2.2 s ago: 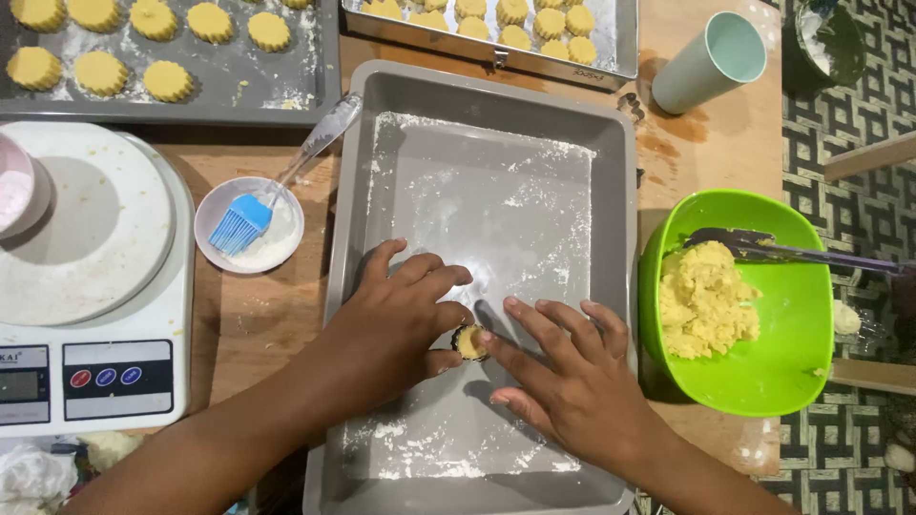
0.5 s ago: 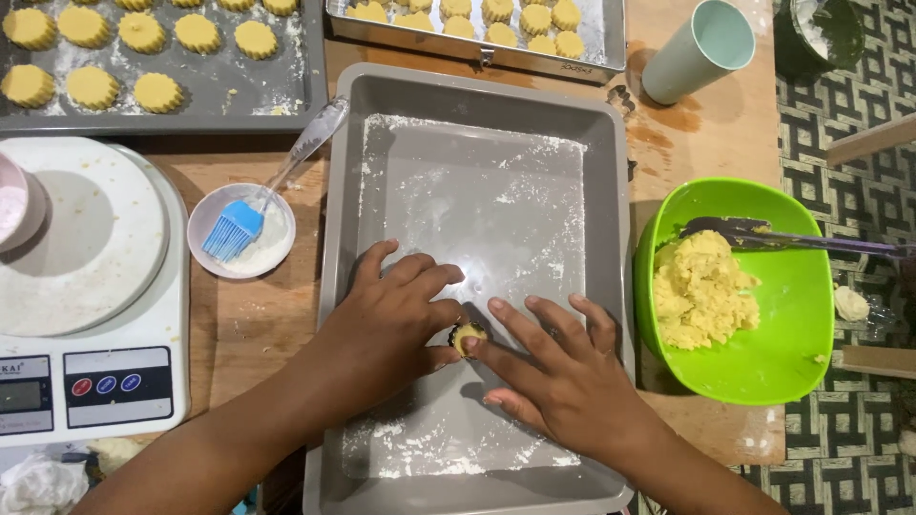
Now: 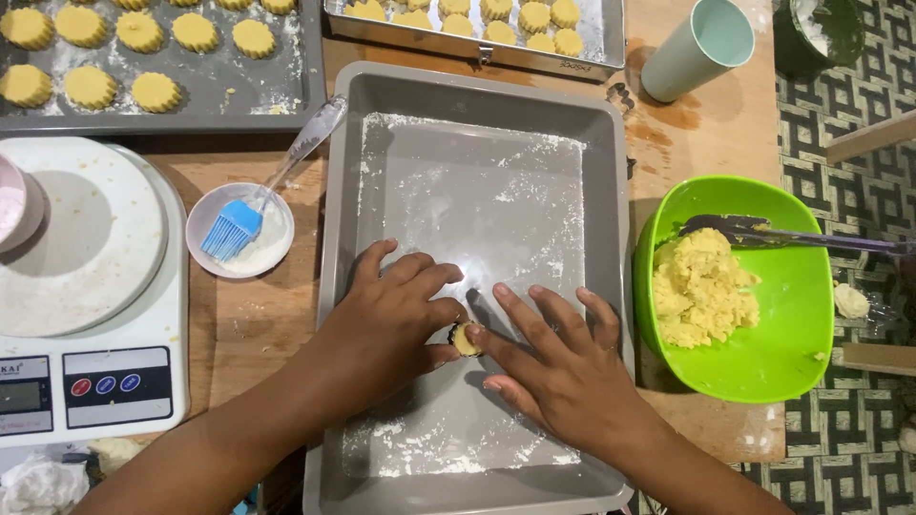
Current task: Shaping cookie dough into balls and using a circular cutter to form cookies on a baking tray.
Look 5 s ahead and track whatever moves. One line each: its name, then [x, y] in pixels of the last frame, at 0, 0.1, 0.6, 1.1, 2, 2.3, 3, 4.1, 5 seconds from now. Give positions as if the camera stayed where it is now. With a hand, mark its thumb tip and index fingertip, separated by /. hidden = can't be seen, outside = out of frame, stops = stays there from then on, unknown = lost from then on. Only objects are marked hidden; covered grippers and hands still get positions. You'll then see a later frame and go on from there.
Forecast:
right hand: [485, 377]/[475, 331] [494, 371]/[485, 331] [486, 386]/[486, 342] [490, 383]/[489, 338] [485, 394]/[471, 334] [486, 393]/[480, 348] [479, 398]/[463, 337] [486, 392]/[482, 324] [499, 368]/[498, 336]

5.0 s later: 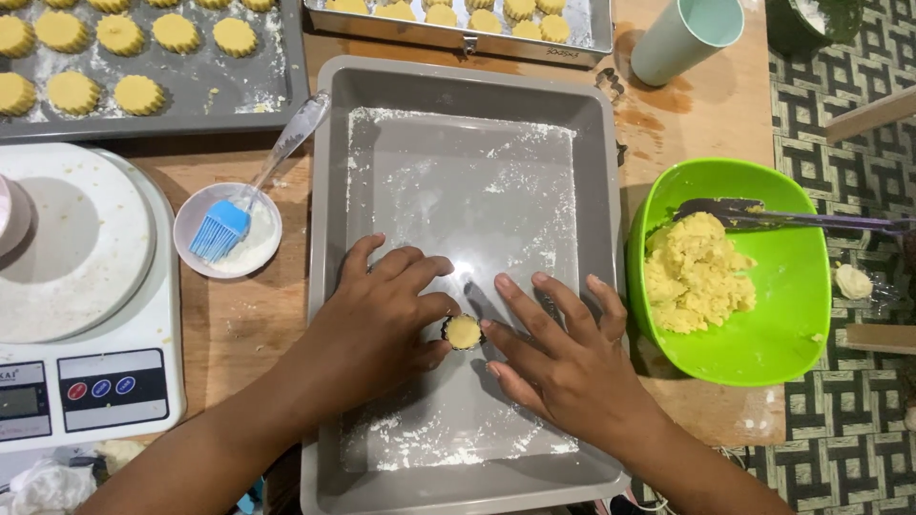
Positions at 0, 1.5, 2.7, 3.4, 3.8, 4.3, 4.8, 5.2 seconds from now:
left hand: [439, 348]/[447, 316] [461, 343]/[457, 301] [458, 339]/[458, 304] [461, 341]/[458, 308] [444, 363]/[458, 306] [432, 295]/[440, 249] [314, 369]/[304, 344] [303, 360]/[278, 331]
right hand: [491, 360]/[489, 328] [500, 372]/[487, 336] [504, 377]/[487, 340] [503, 369]/[485, 335] [499, 364]/[482, 327] [496, 359]/[479, 327] [494, 358]/[478, 330] [451, 355]/[439, 319]

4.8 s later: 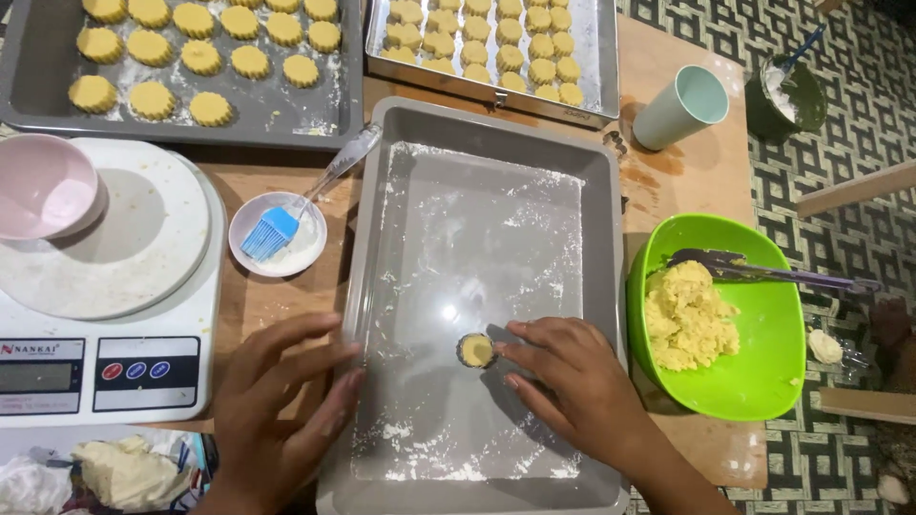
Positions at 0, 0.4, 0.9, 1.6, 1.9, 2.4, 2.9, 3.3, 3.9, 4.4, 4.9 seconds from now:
fluted round metal cookie cutter: [475, 351] [469, 351] [518, 349] [471, 379] [468, 382] [482, 363] [483, 363] [482, 337] [511, 320] [526, 323] [526, 319]
round yellow piece of cookie dough: [475, 351] [473, 355] [517, 351] [471, 379] [469, 386] [482, 363] [483, 363] [482, 337] [511, 320] [529, 320] [530, 319]
left hand: [354, 368]/[350, 343] [334, 363]/[317, 333] [361, 368]/[352, 331] [361, 364]/[356, 329] [361, 366]/[356, 331] [361, 365]/[355, 334] [360, 367]/[357, 335] [361, 368]/[358, 336] [382, 367]/[378, 331] [524, 344]/[540, 298] [536, 352]/[569, 292]
right hand: [511, 378]/[500, 350] [469, 373]/[459, 339] [535, 346]/[505, 325] [506, 379]/[495, 328] [462, 413]/[445, 366] [502, 350]/[471, 320] [474, 396]/[472, 342] [487, 371]/[476, 319] [502, 343]/[509, 303] [530, 336]/[516, 293] [557, 283]/[538, 295]

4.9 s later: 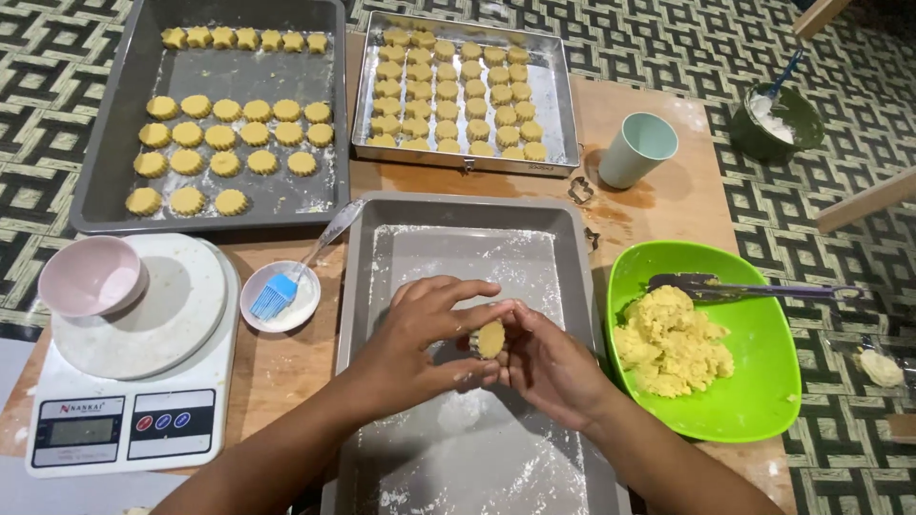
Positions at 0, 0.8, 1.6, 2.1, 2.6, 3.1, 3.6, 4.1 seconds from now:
left hand: [492, 367]/[511, 308] [480, 356]/[494, 304] [482, 362]/[497, 306] [485, 371]/[500, 311] [483, 357]/[490, 300] [478, 359]/[491, 309] [477, 357]/[491, 311] [477, 358]/[493, 319]
right hand: [520, 307]/[504, 320] [516, 311]/[482, 334] [527, 310]/[489, 338] [543, 317]/[487, 345] [542, 305]/[492, 331] [545, 310]/[494, 337] [549, 306]/[501, 327] [548, 313]/[501, 335]

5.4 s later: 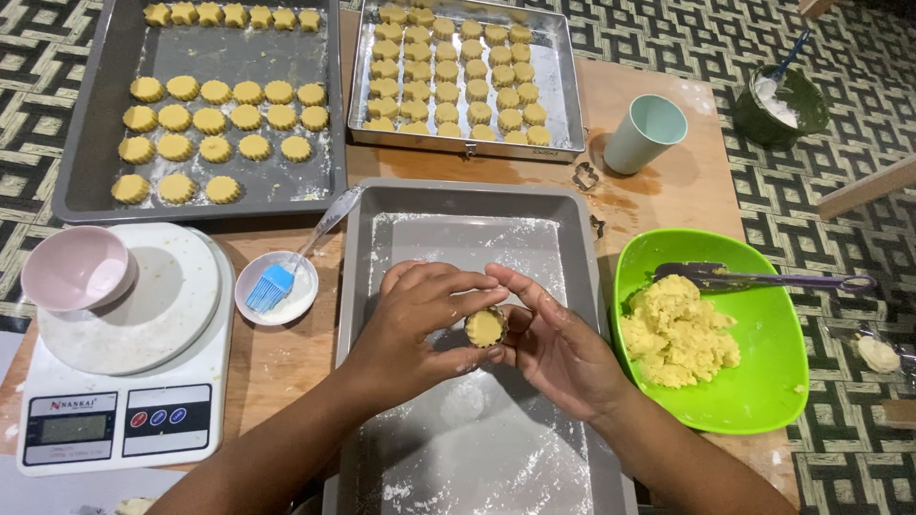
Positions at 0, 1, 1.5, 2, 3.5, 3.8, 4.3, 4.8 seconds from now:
left hand: [497, 355]/[504, 296] [483, 352]/[505, 305] [489, 344]/[510, 307] [484, 328]/[506, 292] [484, 335]/[503, 297] [486, 338]/[494, 312] [497, 346]/[497, 290] [498, 341]/[498, 299]
right hand: [541, 296]/[490, 269] [530, 335]/[491, 270] [490, 366]/[484, 330] [506, 347]/[510, 322] [486, 371]/[486, 341] [511, 368]/[511, 312] [527, 326]/[513, 295] [521, 330]/[504, 287]

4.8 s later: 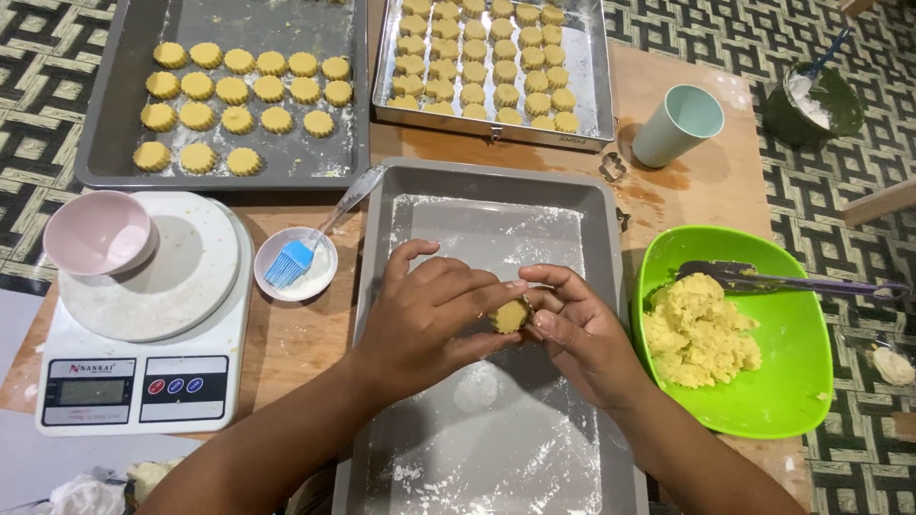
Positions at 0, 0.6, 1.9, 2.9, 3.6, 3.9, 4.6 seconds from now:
fluted round metal cookie cutter: [514, 315] [513, 328] [339, 376] [362, 397] [365, 398] [365, 398] [470, 363]
round yellow piece of cookie dough: [510, 316] [509, 329] [498, 320] [421, 200] [409, 192] stops
left hand: [517, 330]/[520, 288] [516, 339]/[521, 303] [367, 413]/[335, 341] [379, 423]/[366, 367] [383, 429]/[366, 369] [385, 427]/[365, 368] [461, 383]/[479, 347]
right hand: [540, 320]/[524, 276] [536, 333]/[508, 268] [519, 309]/[498, 275] [440, 202]/[431, 169] [411, 208]/[417, 166] [414, 209]/[428, 163] [730, 319]/[756, 288]

